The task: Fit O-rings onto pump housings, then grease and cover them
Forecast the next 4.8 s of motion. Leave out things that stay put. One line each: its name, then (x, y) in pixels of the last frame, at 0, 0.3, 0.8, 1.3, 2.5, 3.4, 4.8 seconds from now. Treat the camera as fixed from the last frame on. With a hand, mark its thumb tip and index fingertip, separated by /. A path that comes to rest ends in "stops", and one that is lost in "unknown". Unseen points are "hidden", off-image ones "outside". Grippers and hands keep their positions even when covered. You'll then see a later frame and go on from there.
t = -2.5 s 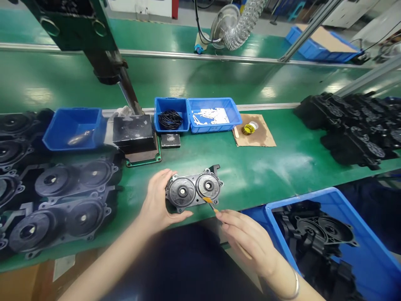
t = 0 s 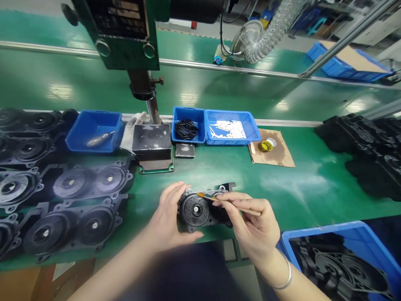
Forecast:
small wooden-handled brush: (229, 204) (239, 221) (234, 224) (220, 253) (199, 237) (216, 184) (224, 184)
black twin-chamber pump housing: (209, 207) (208, 208) (209, 208) (209, 209) (204, 210) (201, 208) (207, 205)
left hand: (200, 230)/(187, 187) (200, 230)/(187, 187) (199, 231)/(188, 187) (199, 232)/(188, 189) (198, 234)/(179, 187) (199, 237)/(177, 187) (201, 233)/(183, 186)
right hand: (226, 204)/(237, 206) (234, 222)/(245, 226) (230, 225)/(240, 232) (231, 276)/(225, 294) (197, 265)/(184, 268) (192, 179)/(202, 178) (207, 171)/(224, 173)

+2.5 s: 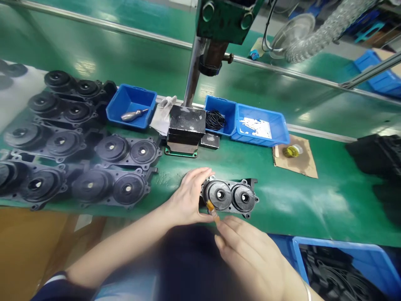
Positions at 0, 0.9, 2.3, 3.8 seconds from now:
small wooden-handled brush: (218, 221) (241, 176) (249, 177) (319, 175)
left hand: (219, 218)/(212, 170) (220, 220)/(209, 170) (221, 218)/(213, 170) (215, 208)/(215, 174)
right hand: (229, 239)/(214, 240) (229, 165)/(242, 164) (243, 160)/(261, 165) (350, 177)/(339, 175)

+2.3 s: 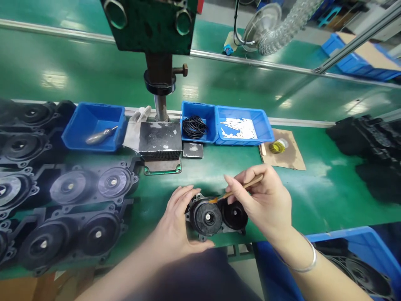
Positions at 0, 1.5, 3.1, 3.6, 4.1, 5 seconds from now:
small wooden-handled brush: (237, 190) (305, 170) (287, 159) stops
black twin-chamber pump housing: (221, 215) (221, 215) hidden (216, 213) (214, 220) (215, 221)
black pump cover with nozzle: hidden hidden (343, 273) (392, 251) (315, 205) (273, 217)
left hand: (213, 243)/(196, 193) (206, 230)/(200, 194) unknown
right hand: (225, 179)/(245, 183) (337, 175)/(326, 172) outside outside (339, 202)/(339, 195) (286, 222)/(283, 218)

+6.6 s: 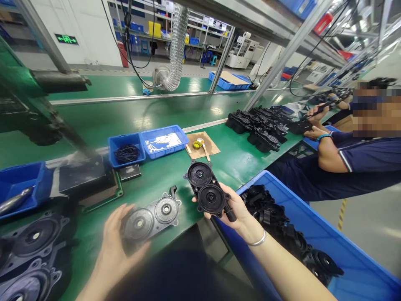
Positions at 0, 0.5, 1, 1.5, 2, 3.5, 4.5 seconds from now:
black twin-chamber pump housing: (154, 217) (154, 216) (140, 227) (133, 231) (135, 231) (130, 229) (134, 229)
black pump cover with nozzle: (206, 188) (199, 182) (148, 214) (146, 219) (142, 220) (131, 224) (133, 222)
left hand: (145, 236)/(126, 207) (145, 236)/(125, 206) (148, 250)/(118, 207) (145, 251)/(114, 208) (142, 251)/(127, 214) (133, 244)/(133, 217) (128, 227)/(114, 205)
right hand: (217, 184)/(204, 184) (210, 182)/(195, 178) (161, 221)/(142, 208) (159, 223)/(137, 215) (160, 224)/(138, 217) (136, 244)/(120, 203) (147, 230)/(135, 209)

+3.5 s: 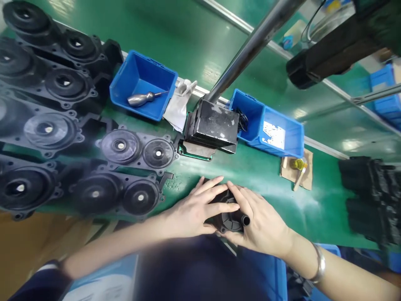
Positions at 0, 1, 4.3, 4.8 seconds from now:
black twin-chamber pump housing: (226, 214) (221, 207) (376, 176) hidden
black pump cover with nozzle: (228, 211) (223, 202) (399, 174) hidden
left hand: (217, 225)/(236, 208) (231, 216)/(213, 173) unknown
right hand: (221, 228)/(232, 184) (227, 219)/(228, 194) (377, 168)/outside (279, 209)/(272, 195)

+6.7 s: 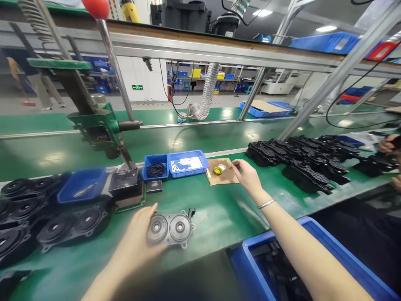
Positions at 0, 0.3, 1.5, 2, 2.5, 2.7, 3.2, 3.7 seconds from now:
small wooden-handled brush: (234, 166) (229, 165) (232, 166) (234, 174) (233, 173) (235, 175) (222, 181) (190, 203)
right hand: (233, 166)/(231, 167) (229, 160)/(229, 162) (229, 158)/(229, 160) (238, 163)/(236, 164) (235, 163)/(233, 165) (237, 166)/(235, 168) (221, 173)/(222, 176) (186, 191)/(190, 192)

